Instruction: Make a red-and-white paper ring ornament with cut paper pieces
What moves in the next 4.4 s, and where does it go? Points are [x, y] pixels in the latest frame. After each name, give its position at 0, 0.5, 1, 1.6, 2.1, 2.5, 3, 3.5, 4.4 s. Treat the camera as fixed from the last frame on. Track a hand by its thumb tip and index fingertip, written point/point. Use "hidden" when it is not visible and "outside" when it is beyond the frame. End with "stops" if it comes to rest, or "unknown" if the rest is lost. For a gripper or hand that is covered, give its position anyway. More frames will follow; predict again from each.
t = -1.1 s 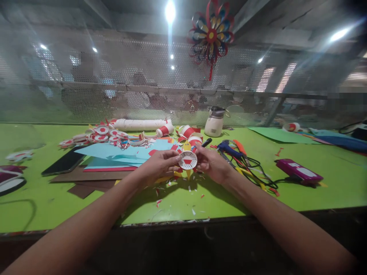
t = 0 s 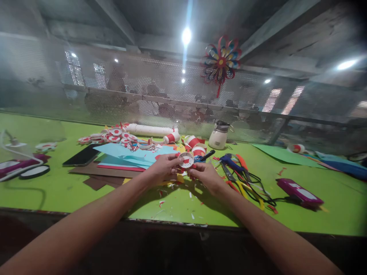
right hand: [188, 171]/[188, 174] [186, 173]/[187, 175] [186, 171]/[188, 175] [185, 174]/[188, 182] [185, 173]/[188, 180] stops

